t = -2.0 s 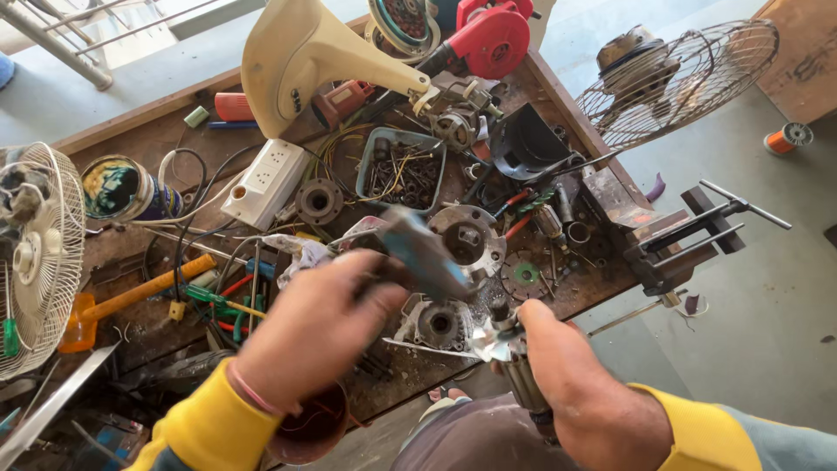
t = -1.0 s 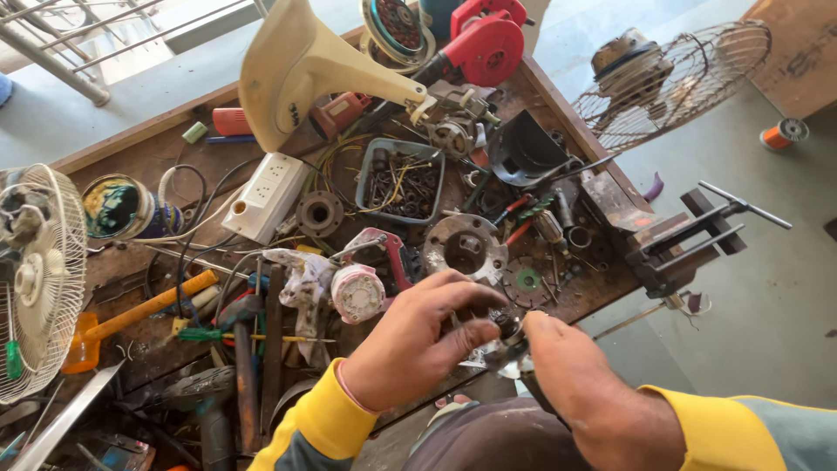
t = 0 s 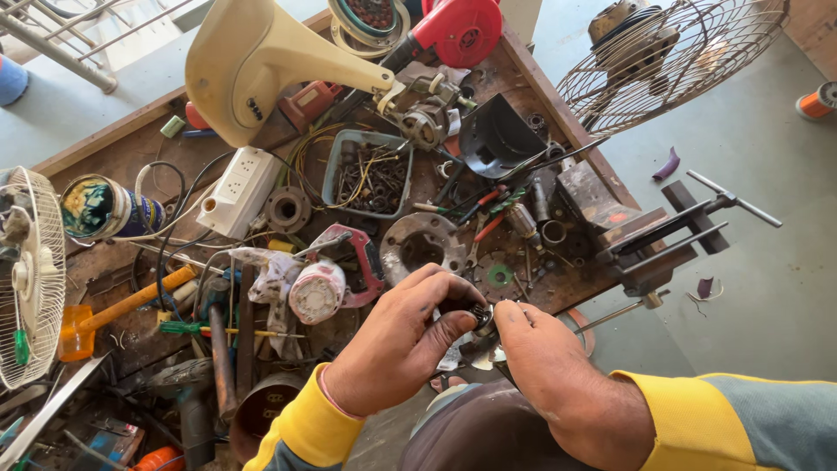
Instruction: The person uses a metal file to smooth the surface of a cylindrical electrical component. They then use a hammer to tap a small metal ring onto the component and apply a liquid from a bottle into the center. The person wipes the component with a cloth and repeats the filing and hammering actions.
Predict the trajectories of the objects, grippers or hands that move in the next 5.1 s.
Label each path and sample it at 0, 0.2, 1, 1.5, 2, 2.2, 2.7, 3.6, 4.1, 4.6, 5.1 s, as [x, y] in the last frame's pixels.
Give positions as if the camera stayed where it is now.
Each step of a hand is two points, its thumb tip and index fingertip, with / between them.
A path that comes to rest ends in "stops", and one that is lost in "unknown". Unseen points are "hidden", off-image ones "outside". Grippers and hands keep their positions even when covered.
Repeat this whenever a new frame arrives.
cylindrical motor armature with fan: [492, 348] [512, 337] [571, 305] [592, 296] [658, 303] [662, 300] [645, 300] [679, 316] [679, 311] [684, 312] [528, 345]
small dark metal ring: [480, 315] [508, 304] [586, 257] [589, 230] [571, 204] [576, 205] [590, 206] stops
left hand: [473, 319]/[476, 304] [500, 306]/[500, 292] [580, 261]/[575, 248] [585, 235]/[577, 226] [574, 215]/[569, 202] [574, 219]/[569, 199] [673, 242]/[683, 224] [568, 199]/[561, 196] [550, 216]/[566, 192] [577, 221]/[577, 197] [262, 289]/[244, 288]
right hand: [503, 304]/[487, 325] [520, 295]/[499, 319] [587, 272]/[574, 304] [608, 265]/[598, 296] [670, 263]/[644, 289] [675, 258]/[650, 285] [660, 263]/[632, 290] [684, 276]/[651, 296] [689, 273]/[662, 293] [620, 263]/[603, 287] [483, 277]/[482, 301]

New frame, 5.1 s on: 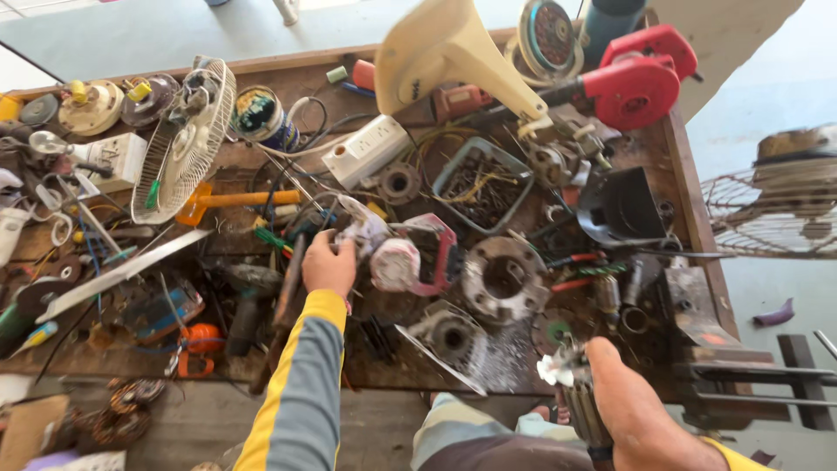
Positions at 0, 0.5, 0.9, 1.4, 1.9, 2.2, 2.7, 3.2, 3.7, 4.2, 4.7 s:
cylindrical motor armature with fan: [582, 399] [496, 375] [438, 346] [421, 327] [419, 308] [418, 319] [405, 318] [417, 316] [428, 324] [514, 329] [550, 338]
stained white cloth: [362, 229] [362, 229] [362, 229] [349, 252] [353, 234] [369, 242] [370, 244] [342, 234] stops
left hand: [352, 236]/[336, 228] [346, 232]/[345, 230] [351, 243]/[346, 228] [340, 267]/[350, 262] [357, 271]/[365, 251] [369, 275]/[376, 270] [370, 265]/[368, 271] [355, 280]/[354, 252] [406, 296]/[409, 284] [505, 299]/[492, 298] [552, 311]/[538, 308]
right hand: [566, 318]/[551, 339] [492, 289]/[485, 311] [436, 282]/[435, 304] [422, 282]/[428, 307] [423, 289]/[431, 314] [422, 291]/[431, 317] [413, 289]/[418, 318] [425, 283]/[412, 298] [440, 283]/[429, 310] [527, 331]/[509, 354] [548, 339]/[543, 364]

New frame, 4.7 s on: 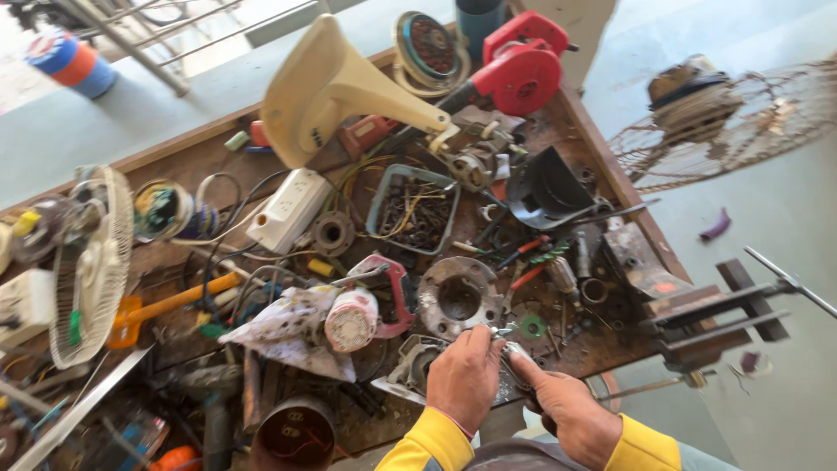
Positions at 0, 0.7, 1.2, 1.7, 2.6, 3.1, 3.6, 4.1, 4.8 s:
hammer with blue head: [251, 373] [253, 344] [180, 346] [420, 390] [171, 365] [200, 358] stops
cylindrical motor armature with fan: [513, 362] [547, 359] [543, 353] [527, 368] [564, 362] [540, 363] [521, 357] [527, 352] [526, 343]
flat metal file: hidden hidden hidden hidden hidden hidden hidden [455, 327] [487, 297]
left hand: [502, 343]/[489, 343] [275, 347]/[250, 344] [198, 365]/[206, 367] [434, 407]/[423, 397] [236, 352]/[225, 349] [243, 375]/[232, 379] unknown
right hand: [515, 359]/[519, 384] [545, 354]/[555, 389] [537, 354]/[543, 373] [528, 363]/[536, 387] [568, 352]/[581, 368] [543, 363]/[553, 391] [522, 351]/[528, 376] [529, 344]/[537, 369] [528, 333]/[545, 358]

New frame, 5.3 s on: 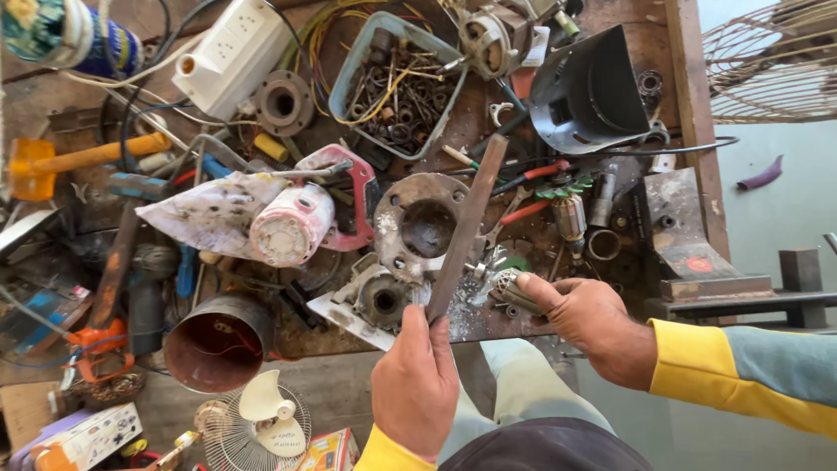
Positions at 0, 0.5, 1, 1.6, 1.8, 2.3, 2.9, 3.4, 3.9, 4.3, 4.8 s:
cylindrical motor armature with fan: [517, 289] [520, 290] [521, 288] [529, 275] [526, 272] [529, 266] [522, 269] [523, 266] [521, 276] [530, 269] [526, 270]
flat metal file: [467, 229] [471, 245] [464, 240] [456, 260] [463, 275] [463, 262] [450, 291] [433, 281] [447, 290] [454, 288] [437, 287]
left hand: [446, 319]/[432, 322] [448, 313]/[432, 317] [449, 323]/[433, 326] [439, 347]/[421, 344] [442, 350]/[424, 350] [439, 352]/[418, 337] [426, 364]/[409, 350] [418, 374]/[398, 351] [428, 369]/[412, 358] [428, 368]/[413, 356] [422, 364]/[408, 355]
right hand: [524, 282]/[535, 309] [524, 280]/[538, 308] [526, 280]/[541, 306] [533, 273]/[543, 294] [532, 270]/[550, 287] [533, 267]/[550, 287] [526, 267]/[551, 282] [527, 267]/[552, 279] [515, 280]/[529, 298] [536, 261]/[548, 283] [534, 264]/[554, 282]

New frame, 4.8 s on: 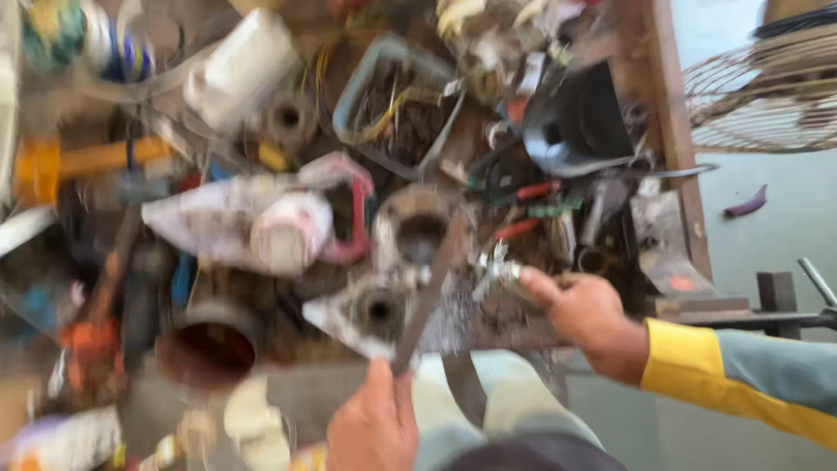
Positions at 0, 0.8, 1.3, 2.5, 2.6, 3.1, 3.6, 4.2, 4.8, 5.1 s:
flat metal file: [430, 294] [455, 292] [447, 292] [436, 293] [438, 297] [450, 295] [426, 293] [444, 292] [429, 289] [434, 297]
right hand: [526, 275]/[545, 294] [532, 268]/[545, 292] [523, 282]/[535, 309] [528, 271]/[542, 305] [529, 270]/[539, 307] [528, 271]/[538, 305] [514, 296]/[522, 322] [525, 273]/[532, 307] stops

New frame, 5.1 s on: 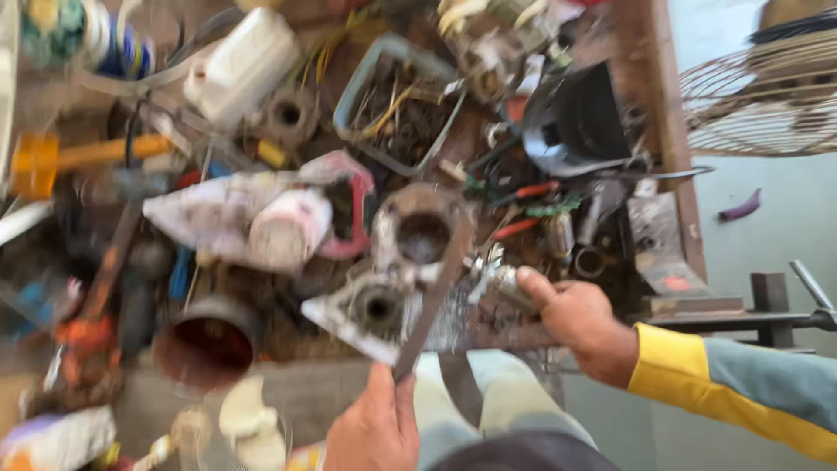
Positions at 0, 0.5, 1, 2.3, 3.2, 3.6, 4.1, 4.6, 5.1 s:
cylindrical motor armature with fan: [515, 285] [517, 290] [515, 291] [524, 290] [522, 295] [526, 294] [522, 290] [547, 291] [486, 310]
flat metal file: [433, 298] [438, 307] [426, 302] [452, 302] [435, 309] [444, 304] [440, 297] [209, 268] [127, 198]
left hand: [411, 385]/[395, 360] [412, 388]/[397, 376] [404, 374]/[390, 363] [422, 373]/[407, 371] [410, 380]/[396, 361] [417, 382]/[404, 366] [411, 366]/[397, 352] [223, 294]/[215, 284] [262, 194]/[260, 182]
right hand: [524, 276]/[527, 308] [520, 277]/[526, 313] [522, 276]/[527, 312] [537, 271]/[539, 316] [536, 275]/[535, 318] [535, 275]/[535, 318] [534, 273]/[539, 316] [536, 295]/[538, 352] [518, 297]/[486, 340]

